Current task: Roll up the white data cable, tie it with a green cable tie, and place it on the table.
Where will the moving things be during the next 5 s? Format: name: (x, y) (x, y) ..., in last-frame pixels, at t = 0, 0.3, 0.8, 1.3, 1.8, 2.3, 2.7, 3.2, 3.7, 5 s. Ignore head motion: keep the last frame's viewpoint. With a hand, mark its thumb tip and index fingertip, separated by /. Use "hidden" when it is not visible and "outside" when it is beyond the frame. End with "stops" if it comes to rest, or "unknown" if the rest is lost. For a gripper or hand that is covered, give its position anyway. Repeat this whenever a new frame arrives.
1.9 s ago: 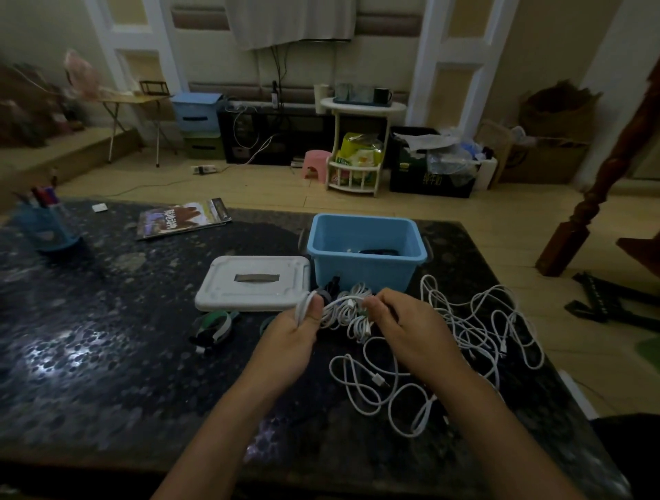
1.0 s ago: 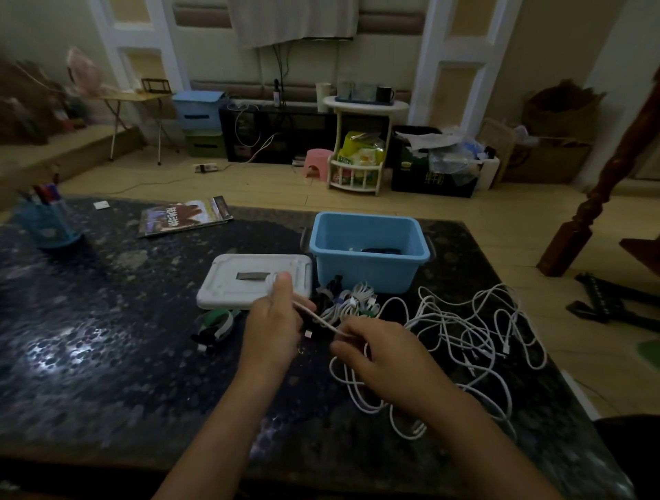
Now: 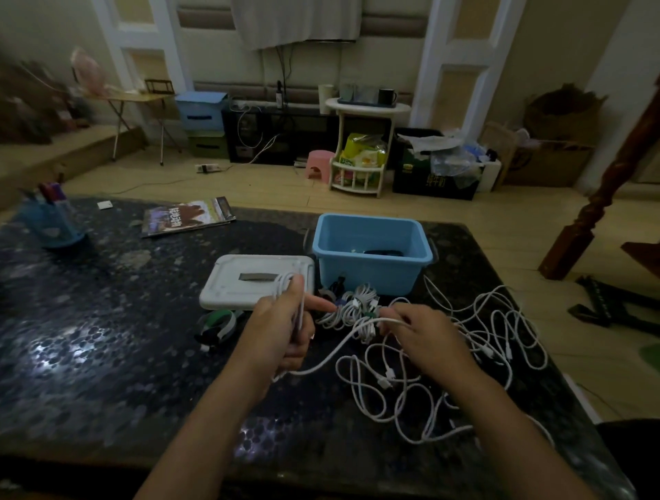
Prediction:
white data cable: (293, 309) (297, 302) (323, 304) (318, 301) (324, 305) (322, 301) (290, 288) (315, 292) (331, 308) (317, 302)
left hand: (299, 274)/(336, 310) (308, 277)/(334, 310) (343, 285)/(339, 339) (336, 284)/(342, 328) (351, 296)/(359, 315) (347, 296)/(341, 309) (307, 289)/(325, 299) (334, 277)/(363, 307) (350, 297)/(351, 338) (353, 282)/(336, 324)
right hand: (379, 307)/(387, 334) (360, 308)/(357, 330) (370, 289)/(371, 321) (350, 306)/(342, 320) (339, 321)/(332, 333) (320, 351)/(315, 354) (322, 353)/(338, 369) (336, 372)/(350, 376) (351, 312)/(352, 324) (360, 310)/(347, 317)

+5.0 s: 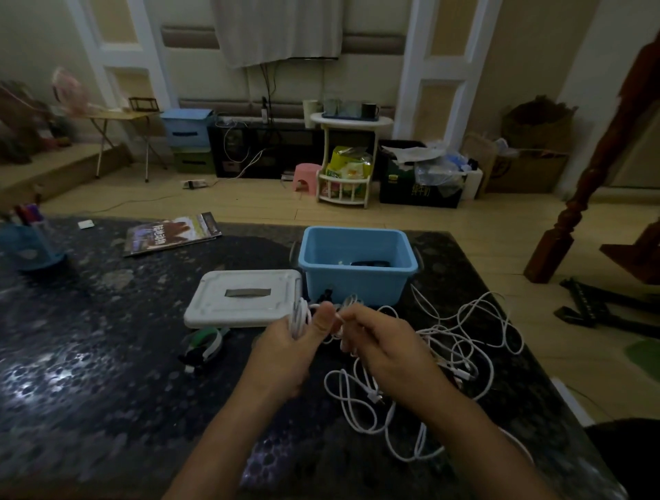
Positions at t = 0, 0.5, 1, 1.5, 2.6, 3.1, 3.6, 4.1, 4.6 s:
white data cable: (301, 318) (307, 318) (274, 301) (294, 317) (303, 315) (253, 300) (286, 315) (305, 316) (311, 323)
left hand: (334, 296)/(321, 339) (323, 307)/(319, 351) (292, 282)/(309, 326) (313, 303)/(329, 332) (336, 306)/(336, 317) (267, 275)/(292, 317) (274, 273)/(313, 311) (324, 302)/(329, 351) (355, 337)/(332, 324)
right hand: (345, 323)/(332, 331) (312, 366)/(308, 359) (299, 394)/(302, 392) (345, 351)/(354, 362) (317, 339)/(312, 343) (302, 374)/(301, 372) (322, 365)/(329, 368) (325, 347)/(338, 342) (347, 324)/(348, 320)

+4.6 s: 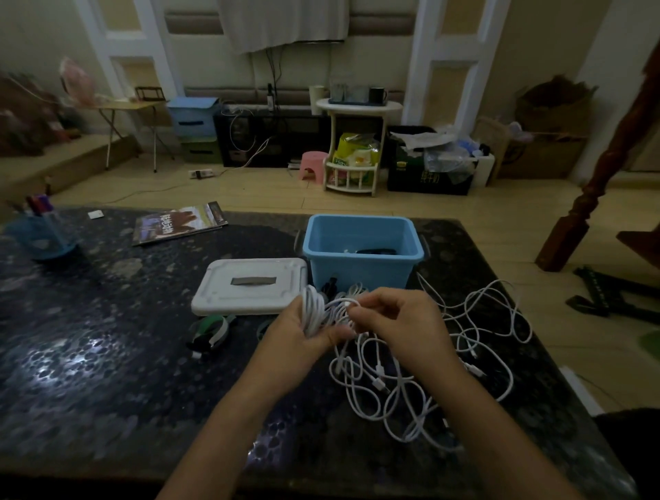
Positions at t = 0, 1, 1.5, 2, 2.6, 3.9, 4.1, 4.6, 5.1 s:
white data cable: (313, 310) (331, 308) (324, 338) (334, 343) (261, 318) (139, 356) (140, 352) (238, 320) (332, 308)
green cable tie: (263, 330) (263, 330) (263, 330) (263, 330) (263, 330) (242, 338) (236, 359) (282, 342) (329, 323)
left hand: (357, 325)/(335, 312) (326, 325)/(326, 323) (355, 352)/(346, 350) (340, 358)/(339, 362) (277, 323)/(262, 343) (157, 363)/(137, 387) (155, 359)/(140, 380) (254, 324)/(234, 348) (338, 326)/(344, 337)
right hand: (349, 311)/(350, 307) (326, 300)/(332, 314) (318, 308)/(320, 324) (327, 353)/(325, 315) (424, 410)/(414, 364) (277, 355)/(268, 325) (271, 353)/(266, 343) (297, 324)/(296, 323) (323, 328)/(346, 318)

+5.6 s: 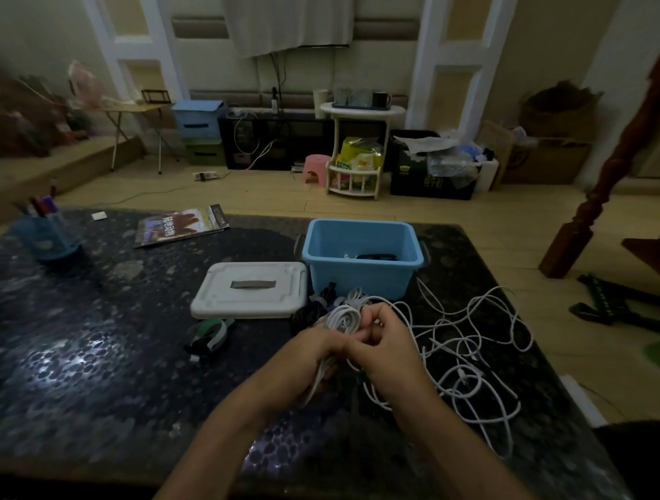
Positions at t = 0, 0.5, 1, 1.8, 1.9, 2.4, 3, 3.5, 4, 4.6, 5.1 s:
white data cable: (341, 323) (332, 315) (323, 306) (360, 375) (362, 376) (367, 380) (333, 374) (319, 367) (315, 367) (334, 352) (342, 344)
green cable tie: (326, 333) (333, 334) (312, 330) (345, 353) (347, 348) (347, 361) (344, 370) (326, 347) (315, 341) (331, 334) (328, 353)
left hand: (342, 347)/(371, 336) (324, 309)/(322, 330) (305, 289)/(312, 324) (355, 348)/(340, 364) (355, 345)/(342, 363) (362, 362)/(365, 340) (337, 357)/(329, 365) (330, 339)/(324, 347) (320, 335)/(335, 337) (329, 330)/(325, 351) (335, 333)/(336, 340)
right hand: (327, 337)/(354, 330) (321, 342)/(347, 337) (325, 345)/(326, 349) (348, 340)/(343, 324) (349, 336)/(362, 291) (347, 339)/(344, 333) (330, 353)/(327, 348) (328, 386)/(327, 345) (319, 377)/(323, 347) (325, 359)/(330, 344) (332, 343)/(341, 339)

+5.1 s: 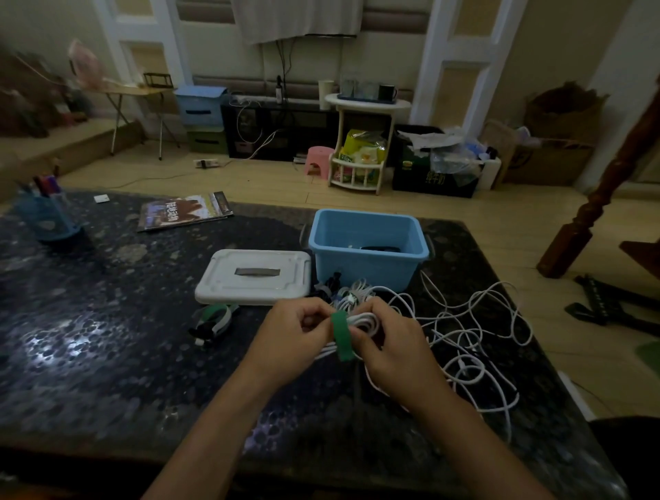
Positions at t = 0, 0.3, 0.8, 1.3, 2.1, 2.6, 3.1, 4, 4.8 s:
white data cable: (351, 330) (336, 336) (332, 339) (333, 338) (342, 334) (327, 345) (315, 360) (330, 301) (341, 304)
green cable tie: (342, 335) (335, 317) (337, 330) (339, 327) (337, 342) (338, 344) (326, 351) (326, 294) (343, 296)
left hand: (343, 319)/(345, 326) (333, 317)/(331, 329) (337, 314)/(326, 328) (336, 312)/(333, 328) (333, 323)/(329, 327) (331, 339)/(329, 337) (339, 366)/(325, 338) (340, 301)/(328, 290) (338, 305)/(337, 282)
right hand: (341, 329)/(350, 326) (336, 330)/(341, 306) (334, 343)/(339, 317) (338, 338)/(344, 325) (340, 323)/(344, 340) (344, 320)/(346, 341) (334, 330)/(338, 347) (380, 305)/(370, 309) (412, 310)/(409, 299)

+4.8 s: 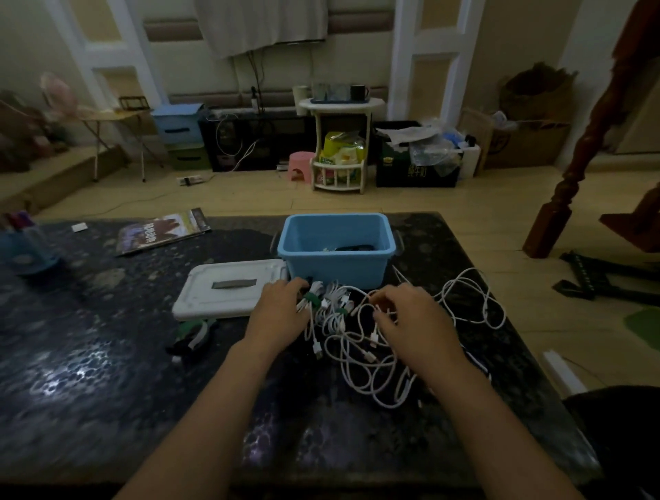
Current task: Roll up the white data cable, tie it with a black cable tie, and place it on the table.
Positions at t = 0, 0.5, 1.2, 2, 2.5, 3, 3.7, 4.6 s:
white data cable: (371, 356) (347, 375) (351, 351) (381, 342) (297, 345) (226, 319) (200, 340) (241, 323)
left hand: (308, 309)/(306, 286) (296, 370)/(301, 344) (312, 328)/(311, 297) (350, 381)/(352, 373) (310, 298)/(316, 308) (264, 300)/(278, 302) (211, 274)/(233, 318) (279, 321)/(270, 332)
right hand: (373, 307)/(370, 296) (353, 322)/(355, 311) (397, 305)/(378, 308) (450, 278)/(434, 276) (383, 296)/(382, 264) (291, 316)/(296, 322) (263, 366)/(272, 364) (286, 326)/(292, 337)

